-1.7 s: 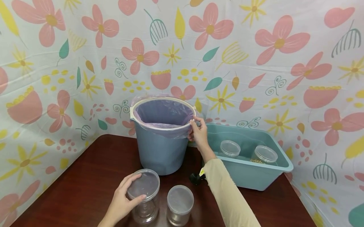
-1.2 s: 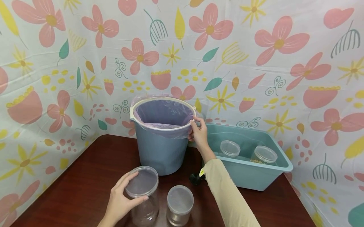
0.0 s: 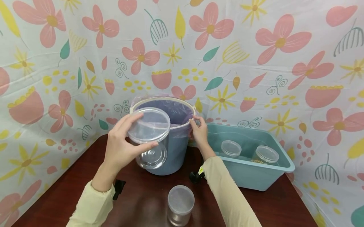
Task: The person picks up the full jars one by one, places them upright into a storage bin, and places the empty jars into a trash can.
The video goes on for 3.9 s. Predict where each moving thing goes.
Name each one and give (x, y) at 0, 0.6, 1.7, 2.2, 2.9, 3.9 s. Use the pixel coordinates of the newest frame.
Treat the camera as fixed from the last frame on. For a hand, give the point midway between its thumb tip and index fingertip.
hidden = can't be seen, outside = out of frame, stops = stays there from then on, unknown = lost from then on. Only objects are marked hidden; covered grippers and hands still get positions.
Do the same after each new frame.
large empty clear plastic jar with clear lid: (150, 137) (162, 109) (170, 120) (176, 123) stops
left hand: (156, 130) (167, 97) (174, 117) (174, 124) (174, 138) (180, 168)

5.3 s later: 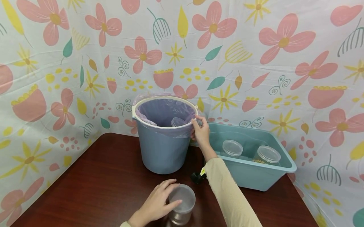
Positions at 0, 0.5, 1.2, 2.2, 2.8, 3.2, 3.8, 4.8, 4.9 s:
empty clear plastic jar with frosted lid: (181, 204) (181, 204) (181, 204) (178, 200) (175, 189) (175, 178) (171, 167) (169, 139) (168, 135)
left hand: (187, 192) (189, 197) (189, 201) (186, 195) (184, 185) (183, 174) (179, 164) (174, 135) (173, 132)

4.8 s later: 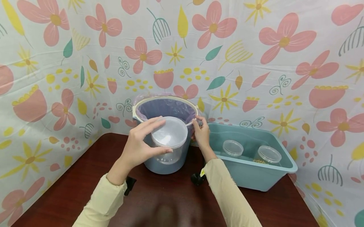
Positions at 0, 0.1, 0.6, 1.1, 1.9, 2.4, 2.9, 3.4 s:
empty clear plastic jar with frosted lid: (169, 139) (168, 135) (162, 118) (158, 97) (161, 108) (160, 114) (163, 122) (178, 119)
left hand: (174, 135) (173, 132) (166, 115) (159, 97) (166, 107) (166, 113) (168, 119) (169, 121)

